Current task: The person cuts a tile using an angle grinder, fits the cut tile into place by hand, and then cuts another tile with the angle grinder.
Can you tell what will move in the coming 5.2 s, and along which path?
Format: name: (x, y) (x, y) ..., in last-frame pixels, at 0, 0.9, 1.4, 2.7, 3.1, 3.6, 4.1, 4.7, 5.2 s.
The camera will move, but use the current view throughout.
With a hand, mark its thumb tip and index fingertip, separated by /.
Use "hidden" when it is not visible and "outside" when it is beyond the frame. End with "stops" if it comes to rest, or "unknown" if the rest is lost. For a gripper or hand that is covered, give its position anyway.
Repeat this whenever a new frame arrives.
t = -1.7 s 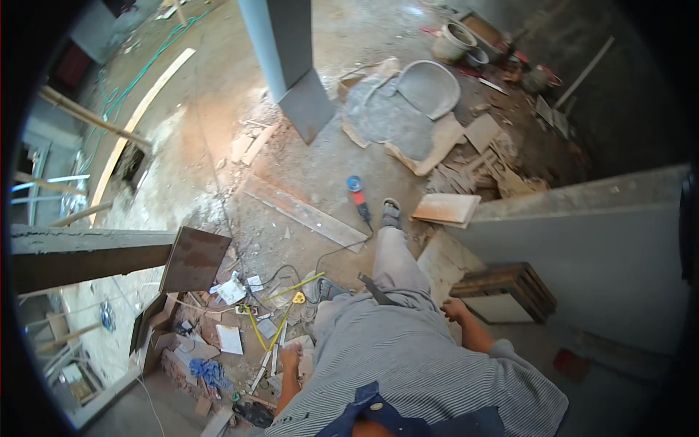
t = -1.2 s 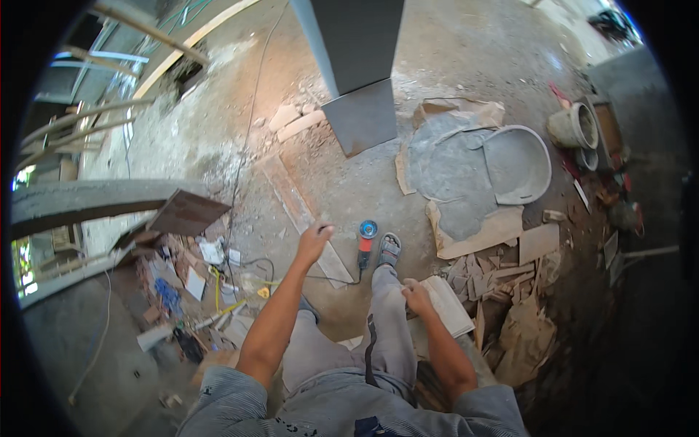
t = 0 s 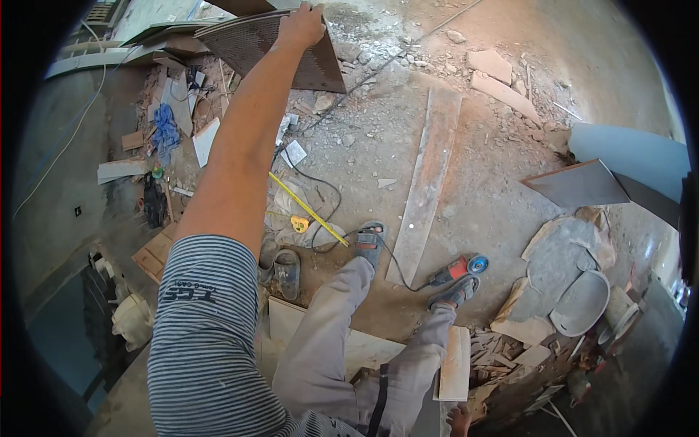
white square tile with dark stains: (271, 52) (263, 84) (270, 109) (412, 369) (415, 382) (372, 322) (408, 187) (430, 157) (430, 157)
left hand: (323, 26)/(318, 10) (252, 68)/(232, 74) (255, 119)/(255, 116) (389, 395)/(389, 379) (353, 368)/(355, 356) (296, 274)/(296, 276) (338, 193)/(339, 200) (366, 172)/(367, 172) (370, 177)/(373, 173)
right hand: (453, 409)/(455, 404) (454, 385)/(458, 378) (448, 372)/(451, 364) (419, 427)/(427, 404) outside/(417, 425) (378, 405)/(389, 384) (457, 234)/(454, 235) (474, 198)/(475, 203) (468, 205)/(474, 206)

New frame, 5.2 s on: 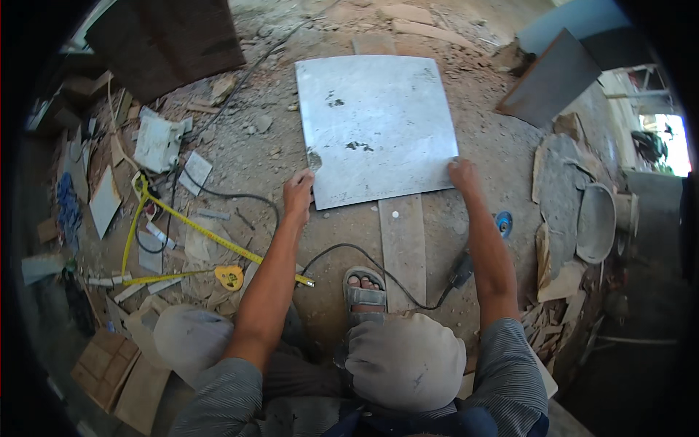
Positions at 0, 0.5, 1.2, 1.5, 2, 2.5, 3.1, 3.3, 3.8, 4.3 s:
white square tile with dark stains: (377, 129) (379, 127) (436, 119) stops
glossy grey rectangular tile with cut edge: (549, 79) (549, 79) (547, 84) (543, 87) (560, 110) (566, 148) (430, 123) (395, 131) (371, 130) (358, 129)
left hand: (310, 173)/(312, 171) (321, 159)/(306, 138) (393, 208)/(407, 175) (394, 195)/(412, 172) (398, 188)/(416, 173) (449, 228)/(443, 202) (328, 137)/(333, 132) (308, 109)/(309, 103) (309, 100)/(307, 92) (292, 103)/(295, 96)
right hand: (451, 164)/(456, 165) (498, 170)/(502, 162) (570, 56)/(578, 42) (574, 47)/(571, 32) (597, 104)/(595, 98) (654, 162)/(647, 148) (549, 177)/(547, 155) (468, 202)/(470, 185) (428, 186)/(431, 177) (412, 182)/(408, 188)

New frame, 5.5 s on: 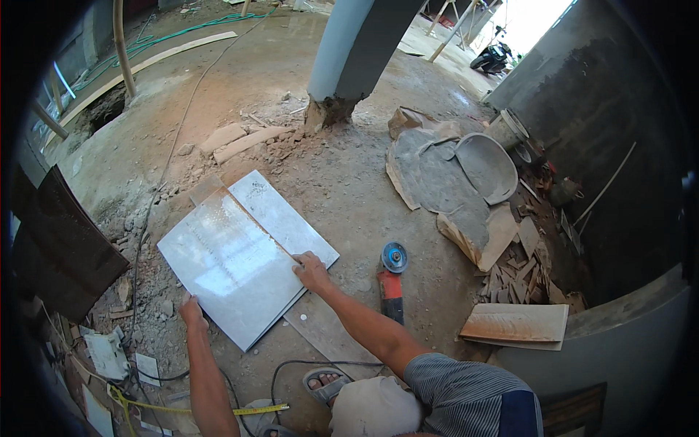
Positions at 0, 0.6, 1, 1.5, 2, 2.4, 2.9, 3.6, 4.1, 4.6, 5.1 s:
left hand: (195, 296)/(194, 286) (203, 290)/(200, 283) (236, 343)/(233, 335) (248, 350)/(239, 341) (250, 348)/(240, 343) (252, 346)/(242, 343) (252, 347)/(247, 345) (250, 346)/(246, 344) (249, 346)/(243, 344) stops
right hand: (294, 268)/(294, 257) (300, 266)/(300, 251) (306, 284)/(302, 256) (308, 289)/(304, 260) (314, 287)/(307, 269) (316, 283)/(308, 269) (321, 280)/(311, 269) (320, 278)/(311, 270) (317, 279)/(309, 269) (317, 282)/(311, 273) (317, 281)/(313, 275)

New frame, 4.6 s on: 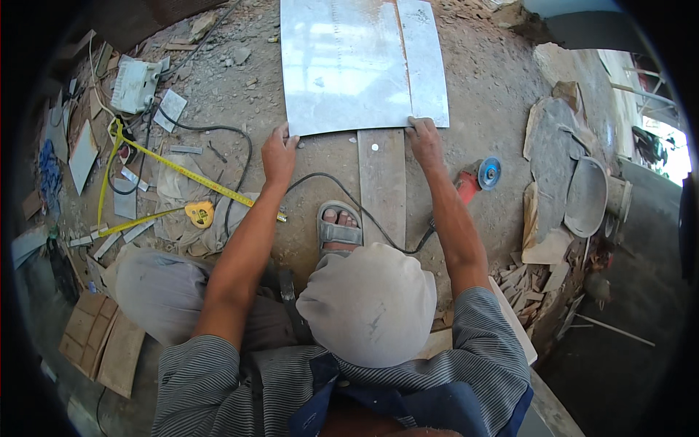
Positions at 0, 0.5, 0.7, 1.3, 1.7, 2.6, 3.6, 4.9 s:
left hand: (295, 137)/(288, 127) (291, 139)/(291, 128) (291, 139)/(291, 128) (286, 74)/(280, 71) (287, 63)/(288, 61) (287, 63)/(289, 61) (288, 46)/(285, 43) (298, 143)/(292, 139)
right hand: (409, 130)/(411, 119) (409, 130)/(410, 121) (409, 129)/(410, 122) (407, 100)/(417, 89) (406, 95)/(415, 83) (407, 94)/(414, 83) (409, 58)/(411, 55) (413, 131)/(414, 119)

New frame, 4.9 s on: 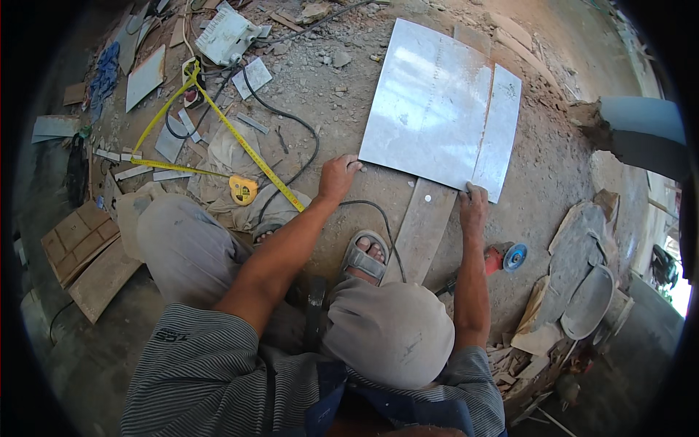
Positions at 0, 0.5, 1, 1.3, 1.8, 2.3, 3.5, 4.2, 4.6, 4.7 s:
red angle grinder with blue disc: (493, 260) (493, 260) (493, 260) (493, 260) (493, 260) (493, 260) (493, 260) (493, 266) (509, 253) (510, 248)
left hand: (360, 164)/(356, 158) (358, 162)/(355, 159) (358, 162)/(354, 157) (383, 154)/(381, 141) (383, 67)/(378, 62) (383, 66)/(380, 62) (372, 98)/(371, 88) (359, 140)/(353, 132) (365, 135)/(358, 132) (364, 133)/(355, 130)
right hand: (464, 194)/(469, 185) (464, 193)/(467, 188) (463, 195)/(469, 187) (430, 277)/(405, 257) (479, 156)/(487, 151) (483, 119)/(486, 116) (470, 177)/(481, 169) (465, 263)/(487, 275) (477, 259)/(490, 251) (478, 256)/(491, 246)

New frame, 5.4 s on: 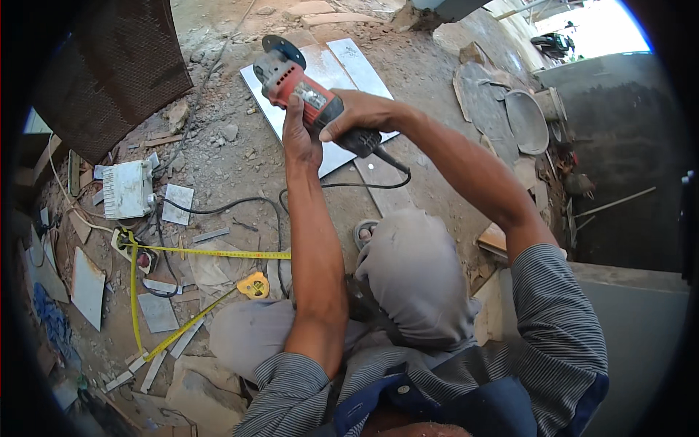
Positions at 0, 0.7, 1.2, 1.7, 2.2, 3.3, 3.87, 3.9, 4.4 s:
red angle grinder with blue disc: (311, 101) (413, 80) (479, 78) (448, 95) (446, 96) (432, 99) (400, 66) (394, 64) (347, 47)
left hand: (291, 98)/(304, 88) (369, 81)/(362, 74) (389, 72)/(397, 89) (366, 101)/(384, 108) (366, 103)/(381, 109) (354, 104)/(374, 111) (332, 118)/(311, 88) (328, 123)/(310, 90) (329, 124)/(304, 91)
right hand: (326, 142)/(318, 120) (377, 135)/(360, 107) (417, 124)/(390, 110) (395, 148)/(379, 128) (393, 148)/(379, 127) (383, 150)/(373, 131) (362, 104)/(358, 94) (358, 101)/(354, 92) (318, 75)/(316, 70)

